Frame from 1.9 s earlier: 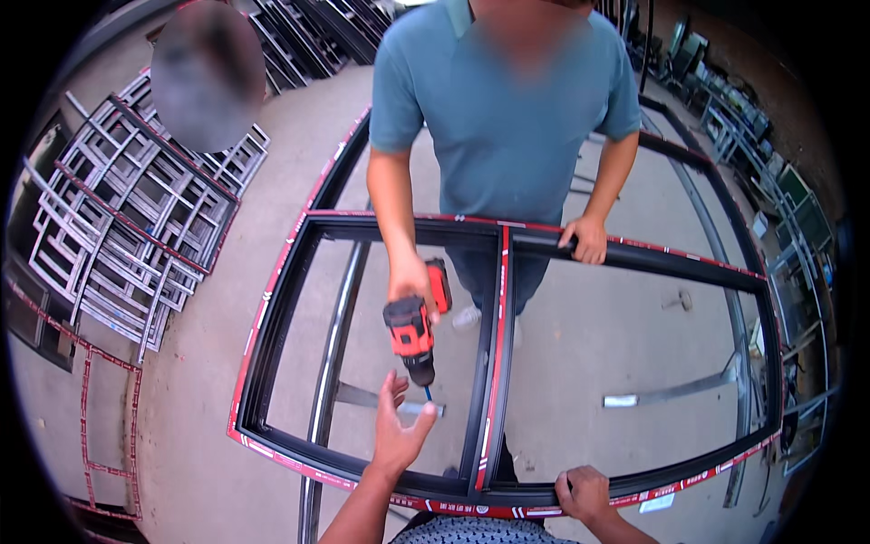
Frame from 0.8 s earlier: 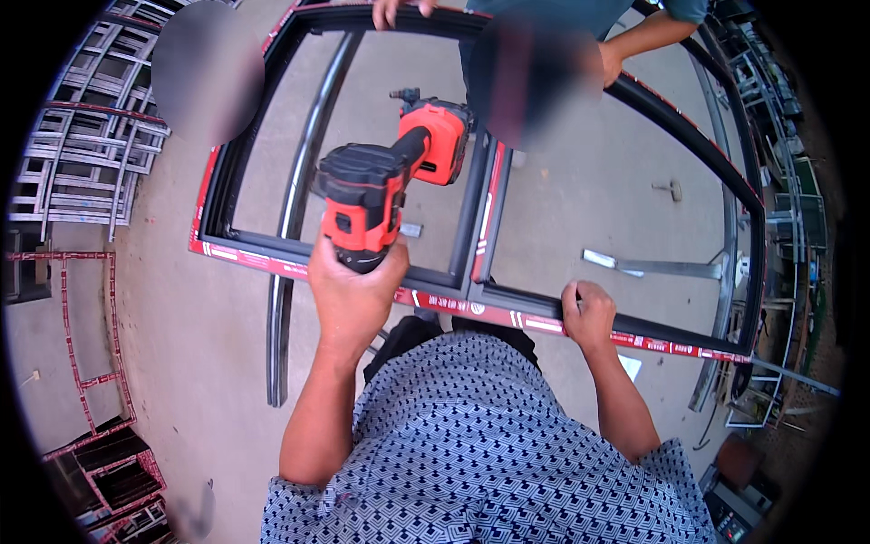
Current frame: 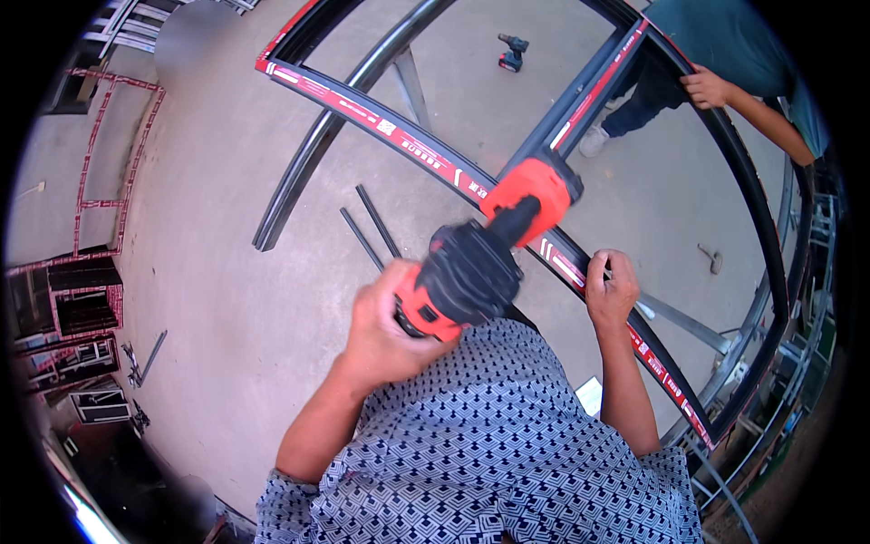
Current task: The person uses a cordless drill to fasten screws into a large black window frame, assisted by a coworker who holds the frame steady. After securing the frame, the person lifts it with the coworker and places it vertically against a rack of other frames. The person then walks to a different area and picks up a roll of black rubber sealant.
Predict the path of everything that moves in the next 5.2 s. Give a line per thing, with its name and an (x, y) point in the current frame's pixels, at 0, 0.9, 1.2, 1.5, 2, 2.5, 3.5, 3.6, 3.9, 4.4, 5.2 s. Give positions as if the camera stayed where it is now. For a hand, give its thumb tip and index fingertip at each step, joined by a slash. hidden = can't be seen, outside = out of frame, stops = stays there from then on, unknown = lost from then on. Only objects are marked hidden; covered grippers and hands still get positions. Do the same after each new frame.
red and black cordless drill: (478, 258) (528, 347) (520, 341) (538, 337) (574, 390) (536, 438) (549, 462) (549, 458) (544, 423) (508, 437) (363, 418)
left hand: (457, 326)/(433, 275) (478, 369)/(491, 345) (473, 354)/(513, 321) (515, 322)/(559, 291) (556, 254)/(574, 225) (578, 250)/(576, 231) (597, 448)/(598, 440) (587, 454)/(589, 447) (547, 460)/(569, 447) (514, 461)/(533, 450) (415, 408)/(417, 395)
right hand: (601, 256)/(603, 257) (519, 356)/(517, 332) (518, 362)/(528, 339) (537, 367)/(557, 332) (565, 399)/(589, 377) (524, 435)/(538, 437) (549, 469)/(552, 472) (548, 466)/(552, 468) (534, 439)/(539, 439) (499, 436)/(504, 440) (365, 421)/(371, 426)

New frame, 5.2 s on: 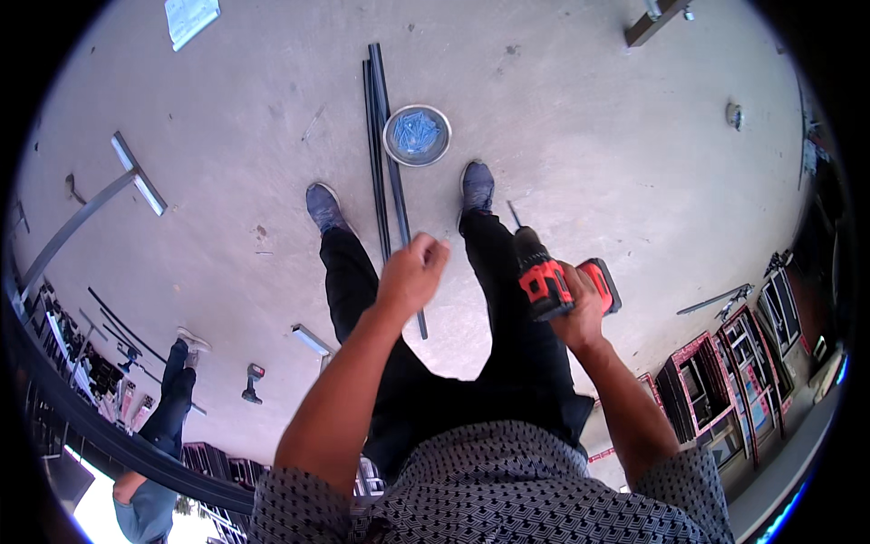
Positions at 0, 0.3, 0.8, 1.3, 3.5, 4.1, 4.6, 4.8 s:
red and black cordless drill: (548, 283) (544, 282) (555, 284) (551, 277) (372, 487) (402, 520) (342, 520) (328, 519)
long blue screw: hidden hidden hidden hidden (268, 479) (319, 535) (288, 526) (277, 525)
long blue screw: hidden hidden hidden hidden (270, 480) (328, 534) (294, 525) (283, 524)
left hand: (448, 245)/(432, 255) (412, 174)/(405, 177) (417, 136)/(409, 146) (415, 140)/(412, 146) (270, 481)/(269, 477) (325, 536)/(325, 533) (292, 528)/(293, 525) (281, 527)/(281, 524)
right hand: (544, 293)/(552, 265) (530, 289)/(547, 264) (540, 286)/(561, 268) (530, 281)/(558, 261) (380, 482)/(350, 485) (416, 513)/(396, 521) (356, 517)/(338, 518) (341, 515)/(323, 515)

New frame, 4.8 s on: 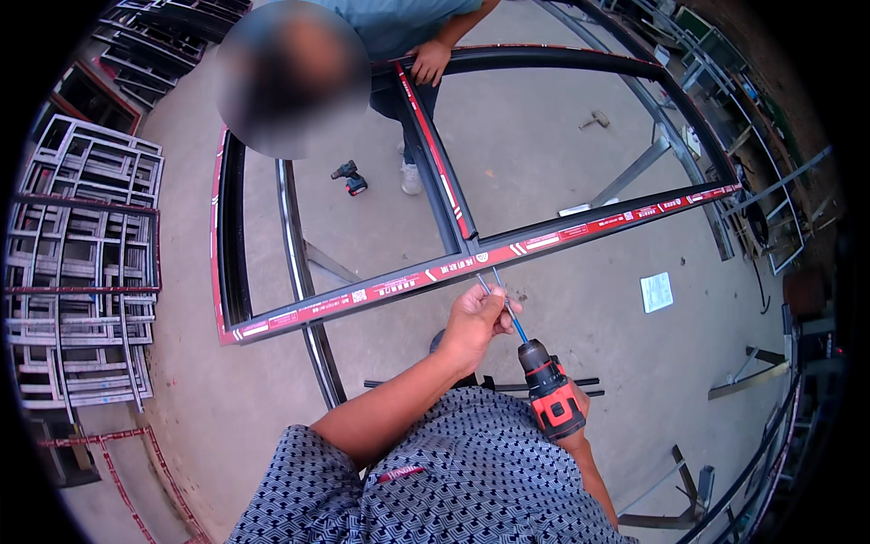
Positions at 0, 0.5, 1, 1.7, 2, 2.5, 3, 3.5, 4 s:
red and black cordless drill: (552, 394) (530, 368) (523, 352) (549, 333) (557, 332) (598, 299) (604, 268) (603, 260) (598, 266)
long blue screw: (496, 279) (477, 252) (464, 245) (491, 210) (497, 194) (570, 155) (586, 131) (581, 126) (570, 135)
long blue screw: (483, 283) (458, 244) (445, 235) (480, 213) (487, 201) (467, 220) (492, 205) (493, 210) (484, 213)
left hand: (501, 290)/(506, 296) (477, 246)/(480, 258) (461, 234)/(468, 246) (493, 214)/(505, 226) (497, 203)/(514, 218) (474, 221)/(482, 230) (493, 210)/(490, 214) (492, 214)/(488, 221) (485, 216)/(482, 220)
right hand: (534, 401)/(545, 385) (516, 375)/(527, 350) (508, 360)/(518, 334) (530, 339)/(540, 319) (535, 337)/(542, 322) (566, 285)/(572, 283) (575, 253)/(587, 248) (577, 247)/(579, 244) (566, 256)/(569, 257)

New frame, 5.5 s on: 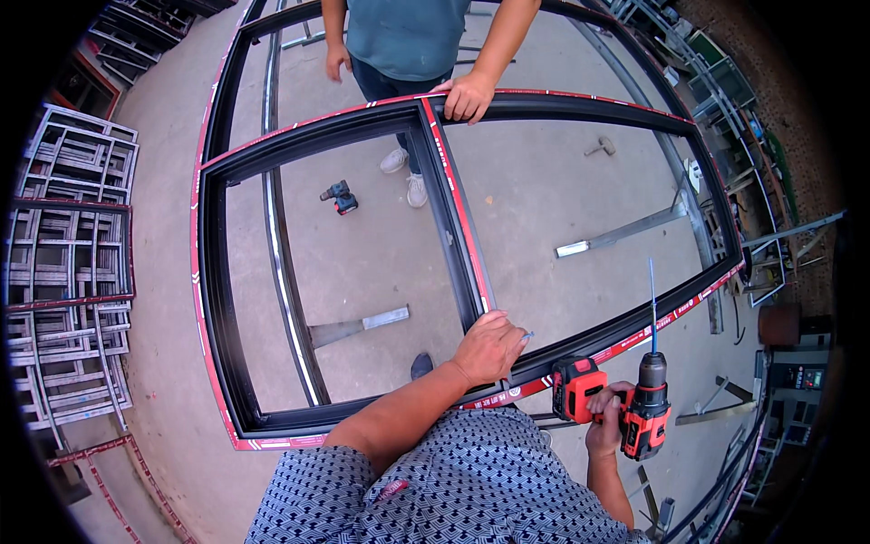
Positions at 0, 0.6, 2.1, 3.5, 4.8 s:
long blue screw: (652, 279) (653, 279) (654, 279) (659, 272) (673, 272)
long blue screw: (526, 335) (527, 334) (525, 336) (515, 332) (463, 347)
left hand: (525, 342)/(522, 338) (524, 342)/(522, 338) (523, 343)/(521, 339) (518, 335)/(515, 336) (467, 357)/(459, 369)

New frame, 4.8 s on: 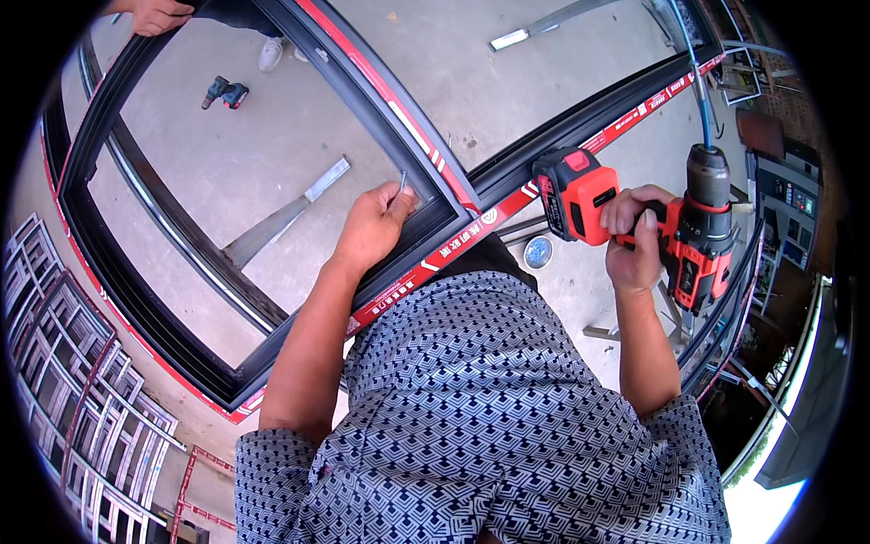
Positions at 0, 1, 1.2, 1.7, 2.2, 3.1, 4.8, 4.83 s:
red and black cordless drill: (680, 234) (680, 238) (678, 240) (664, 236) (669, 236) (664, 252) (649, 238) (651, 238)
long blue screw: (681, 27) (721, 61) (711, 28) (719, 39) (733, 67) hidden hidden hidden
long blue screw: (402, 181) (404, 181) (404, 175) (343, 118) hidden hidden hidden hidden
left hand: (411, 191)/(410, 209) (416, 192)/(424, 210) (410, 184)/(416, 204) (356, 116)/(367, 143) (361, 101)/(369, 124) (366, 98)/(369, 111) (372, 101)/(372, 120) (373, 101)/(371, 118)
right hand: (644, 212)/(636, 192) (655, 223)/(644, 197) (651, 226)/(643, 201) (632, 215)/(628, 193) (632, 209)/(627, 190) (650, 231)/(645, 205) (658, 257)/(656, 217) (658, 256)/(657, 216)

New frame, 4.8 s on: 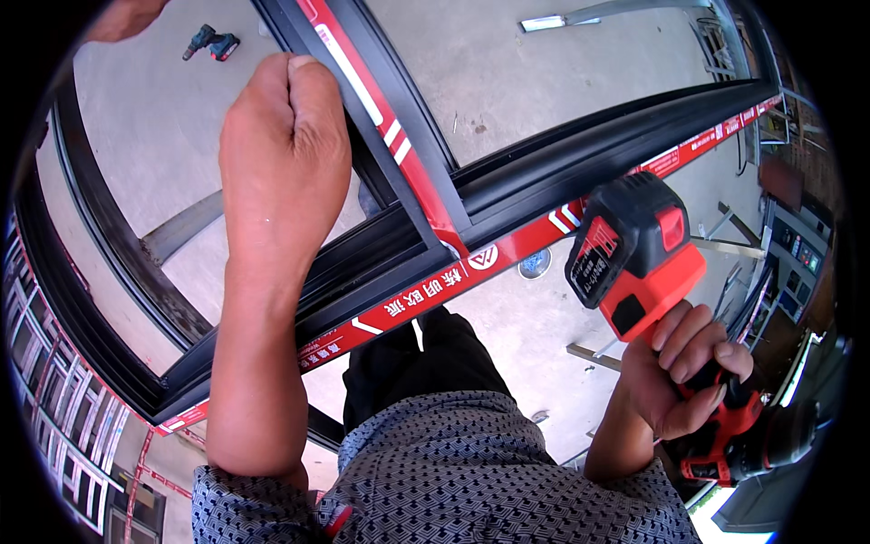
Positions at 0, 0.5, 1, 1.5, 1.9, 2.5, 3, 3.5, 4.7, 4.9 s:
red and black cordless drill: (710, 381) (689, 393) (542, 365) (471, 333) (465, 327) (469, 331) (475, 340) stops
long blue screw: hidden hidden (501, 187) (396, 218) (385, 208) (387, 213) (384, 217) (371, 215) stops
left hand: (316, 66)/(319, 93) (408, 59)/outside (389, 101)/(303, 41) (451, 220)/(397, 125) (445, 214)/(406, 126) (451, 218)/(376, 120) (468, 154)/(404, 151) (421, 150)/(383, 141) (465, 158)/(409, 172) (474, 162)/(418, 177)
right hand: (707, 408)/(729, 353) (686, 369)/(709, 324) (507, 363)/(519, 347) (452, 342)/(462, 321) (449, 340)/(454, 311) (460, 336)/(462, 305) (462, 344)/(469, 318) (456, 338)/(469, 319) (461, 328)/(470, 315) (459, 329)/(469, 312)

